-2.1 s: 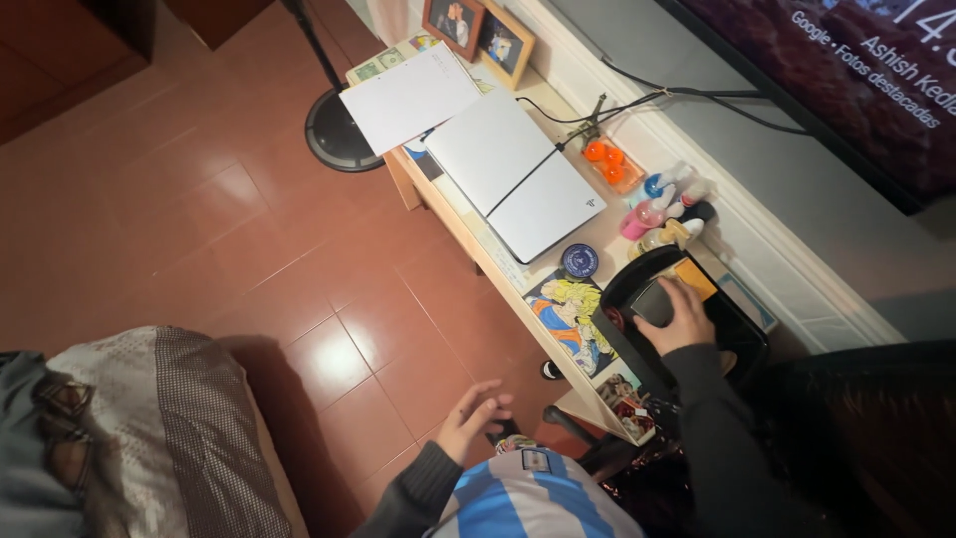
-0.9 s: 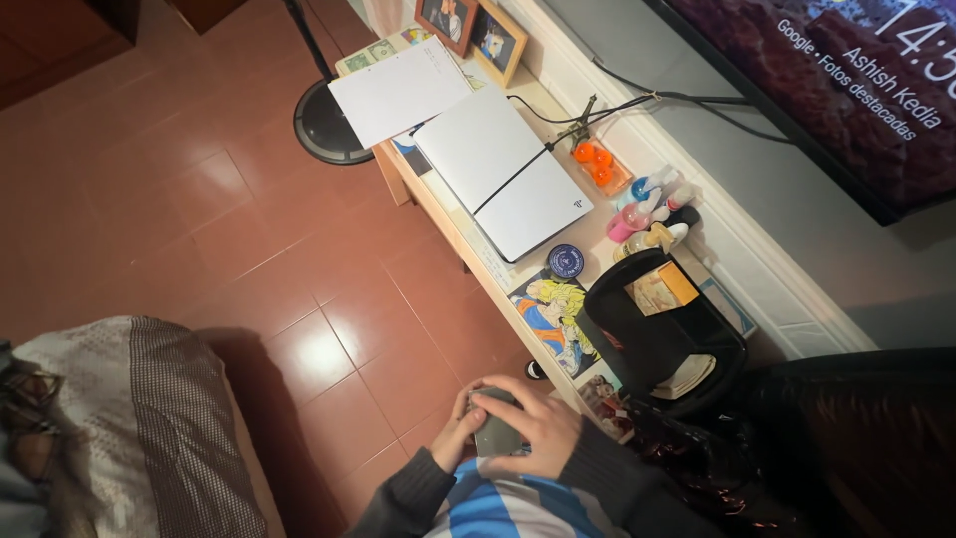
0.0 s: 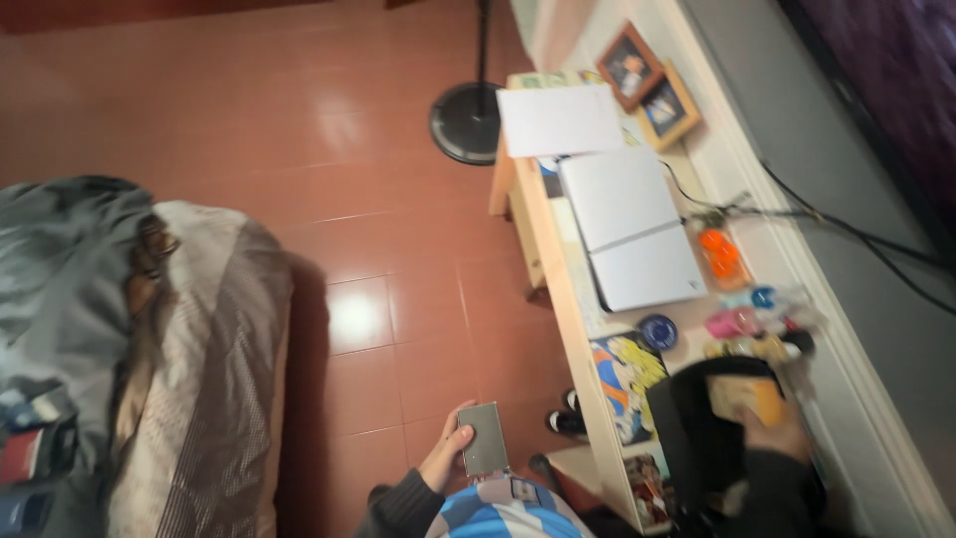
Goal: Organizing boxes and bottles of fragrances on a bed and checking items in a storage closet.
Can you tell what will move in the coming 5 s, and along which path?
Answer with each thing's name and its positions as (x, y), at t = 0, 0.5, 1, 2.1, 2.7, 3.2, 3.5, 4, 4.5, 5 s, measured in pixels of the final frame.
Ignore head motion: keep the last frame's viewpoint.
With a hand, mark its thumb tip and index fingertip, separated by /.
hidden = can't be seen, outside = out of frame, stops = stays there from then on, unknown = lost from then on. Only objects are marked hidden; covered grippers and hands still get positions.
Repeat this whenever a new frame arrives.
dark gray fragrance box: (482, 438) (379, 460) outside outside outside outside outside outside outside outside
yellow-orange fragrance box: (745, 399) (640, 362) (314, 453) outside outside outside outside outside outside outside
left hand: (465, 424)/(473, 401) (349, 460)/(369, 430) outside/(235, 510) outside outside outside outside outside outside outside/(23, 532)
right hand: (736, 407)/(772, 397) (666, 362)/(719, 352) (372, 387)/(346, 385) (70, 442)/(69, 480) outside (13, 422)/(15, 437) outside/(4, 407) outside (9, 482)/outside outside

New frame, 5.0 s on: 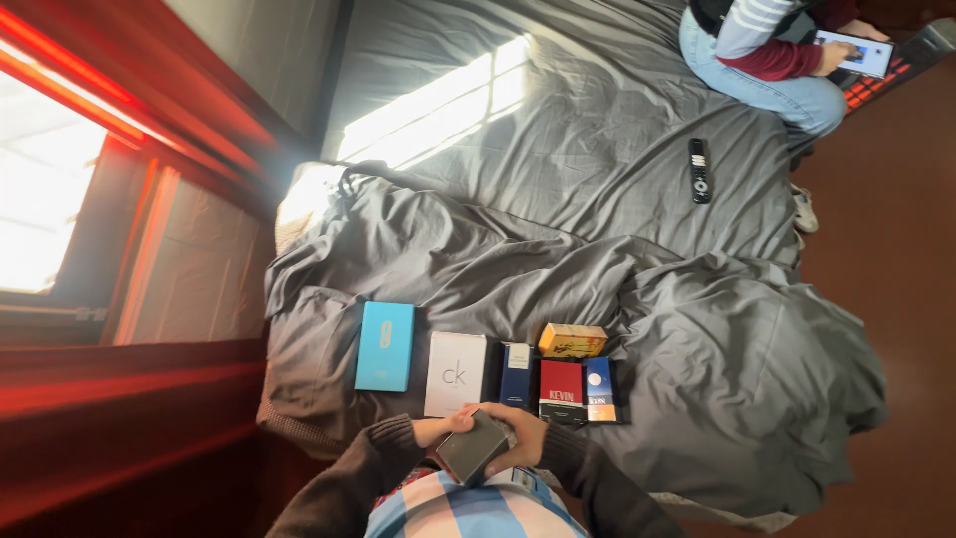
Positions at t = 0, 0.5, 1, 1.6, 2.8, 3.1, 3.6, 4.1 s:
dark gray fragrance box: (475, 447) (459, 407) (428, 414) (383, 414) (400, 396) (406, 393) (404, 418) (443, 316)
left hand: (470, 418)/(490, 436) (457, 425)/(462, 394) (447, 423)/(450, 389) (413, 385)/(441, 372) (418, 385)/(462, 383) (418, 381)/(459, 378) (398, 389)/(426, 390) (382, 404)/(398, 392)
right hand: (492, 478)/(463, 413) (488, 388)/(492, 364) (494, 373)/(493, 343) (473, 383)/(465, 350) (496, 352)/(491, 325) (491, 357)/(488, 328) (443, 436)/(458, 376) (479, 325)/(497, 302)

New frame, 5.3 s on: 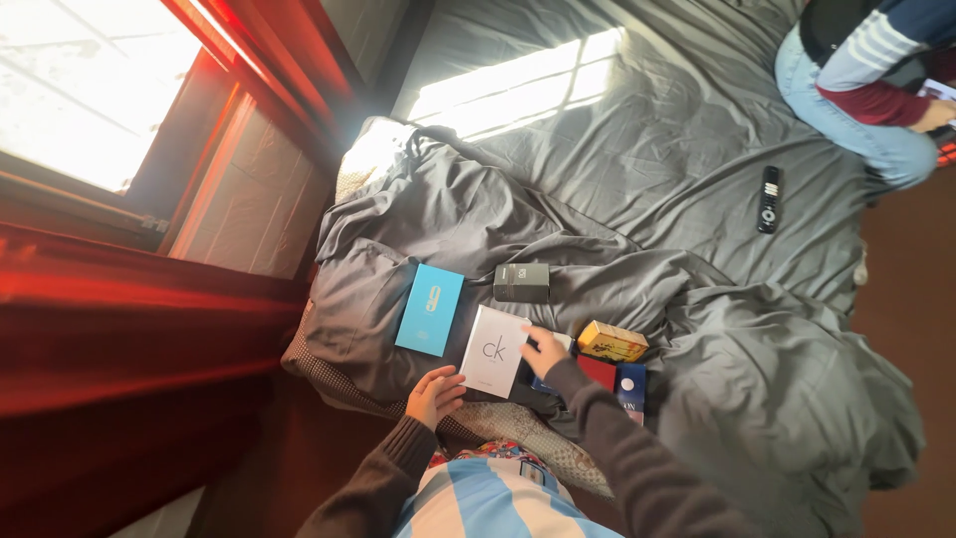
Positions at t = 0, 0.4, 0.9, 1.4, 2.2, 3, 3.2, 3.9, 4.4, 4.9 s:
left hand: (441, 378)/(451, 369) (472, 346)/(487, 342) (532, 406)/(583, 420) outside outside outside outside outside outside outside
right hand: (523, 346)/(528, 324) (482, 389)/(482, 360) (520, 467)/(555, 424) outside outside outside outside outside outside outside

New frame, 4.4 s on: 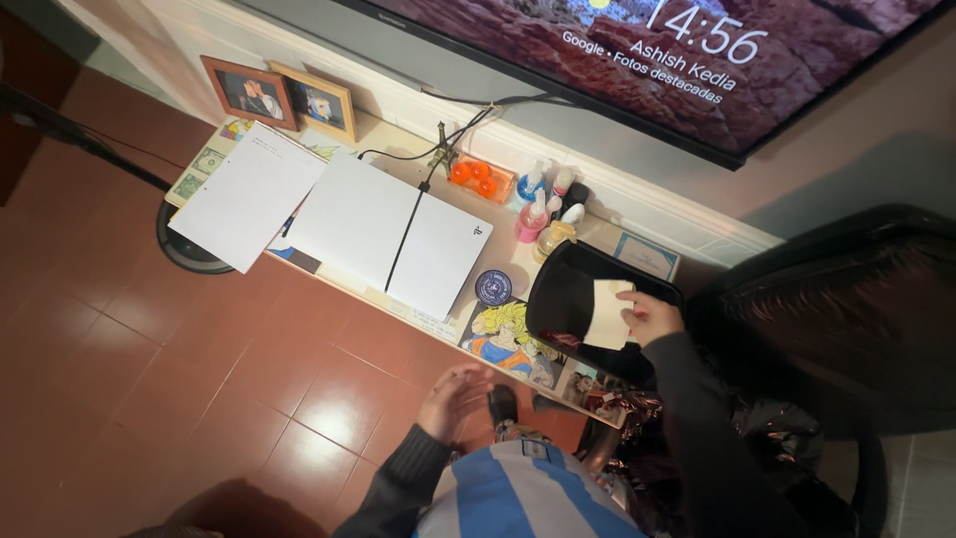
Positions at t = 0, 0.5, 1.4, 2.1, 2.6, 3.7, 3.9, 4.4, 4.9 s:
stack of cream paper slips: (609, 314) (518, 377) (426, 407) (434, 431) (436, 439) (429, 423) (429, 420) (452, 435) (464, 431)
left hand: (458, 373)/(476, 367) (498, 394)/(486, 356) (440, 397)/(469, 379) (427, 409)/(455, 394) (420, 412)/(454, 395) (463, 416)/(456, 394) (446, 419)/(446, 396) (460, 421)/(467, 410) (465, 425)/(468, 411)
right hand: (625, 316)/(621, 299) (515, 419)/(506, 403) (480, 477)/(479, 467) (471, 431)/(475, 410) (463, 457)/(455, 454) (481, 437)/(456, 395) (474, 449)/(456, 400) (469, 444)/(462, 418) (481, 421)/(471, 410)

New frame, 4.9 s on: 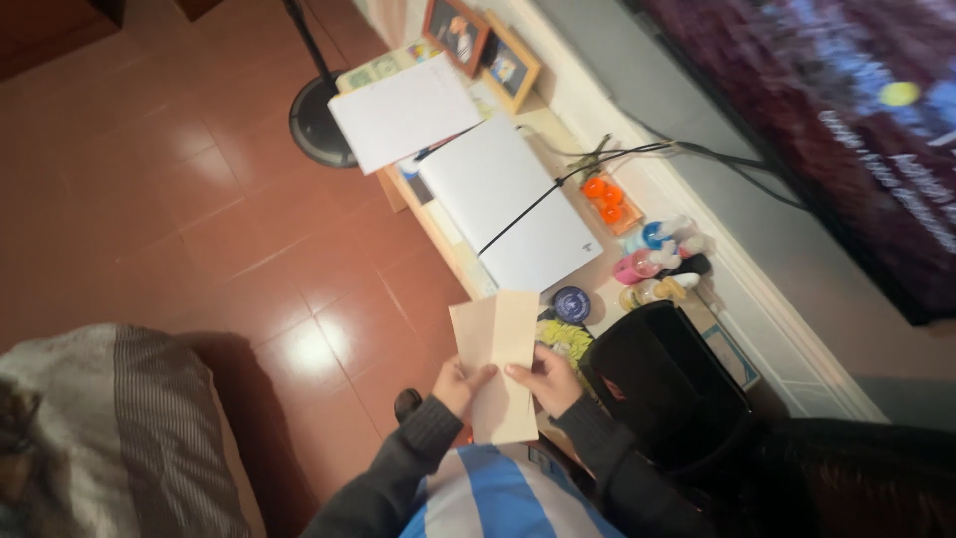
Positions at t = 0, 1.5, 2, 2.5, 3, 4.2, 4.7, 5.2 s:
stack of cream paper slips: (499, 363) (284, 361) (213, 319) (139, 283) (84, 221) outside outside outside
left hand: (493, 366)/(499, 358) (263, 374)/(270, 361) (196, 327)/(206, 314) (139, 284)/(123, 261) (88, 227)/(84, 212) outside outside outside
right hand: (511, 368)/(505, 356) (298, 350)/(296, 341) (217, 316)/(210, 297) (126, 272)/(129, 260) (59, 195)/(61, 185) outside outside outside

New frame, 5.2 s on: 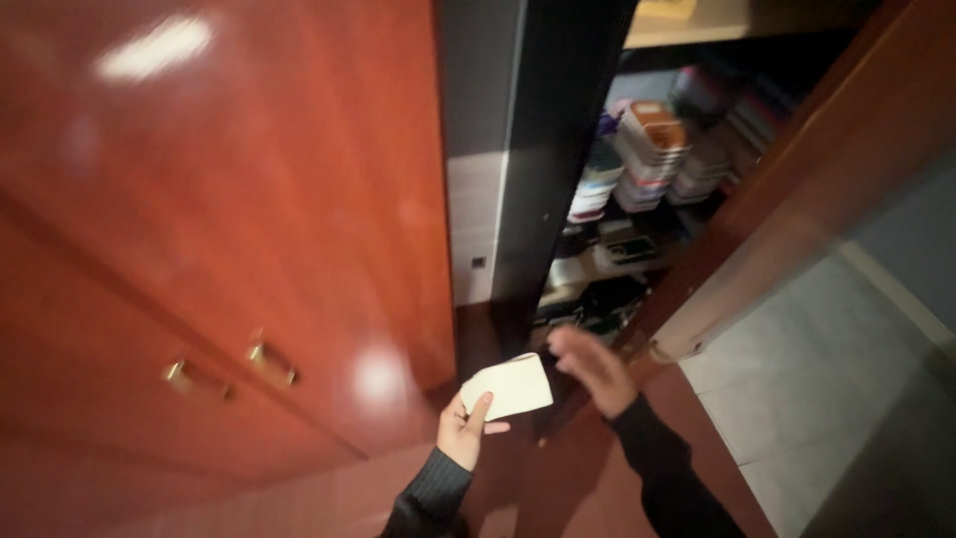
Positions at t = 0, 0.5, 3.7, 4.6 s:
stack of cream paper slips: (508, 389) (549, 256) hidden hidden
brown wooden door: (792, 202) (804, 92) hidden (807, 59)
left hand: (493, 396)/(500, 380) (527, 256)/(532, 247) (651, 195)/(651, 188) (653, 203)/(656, 201)
right hand: (564, 366)/(552, 352) (624, 267)/(653, 243) (734, 221)/(725, 204) (797, 180)/(810, 159)

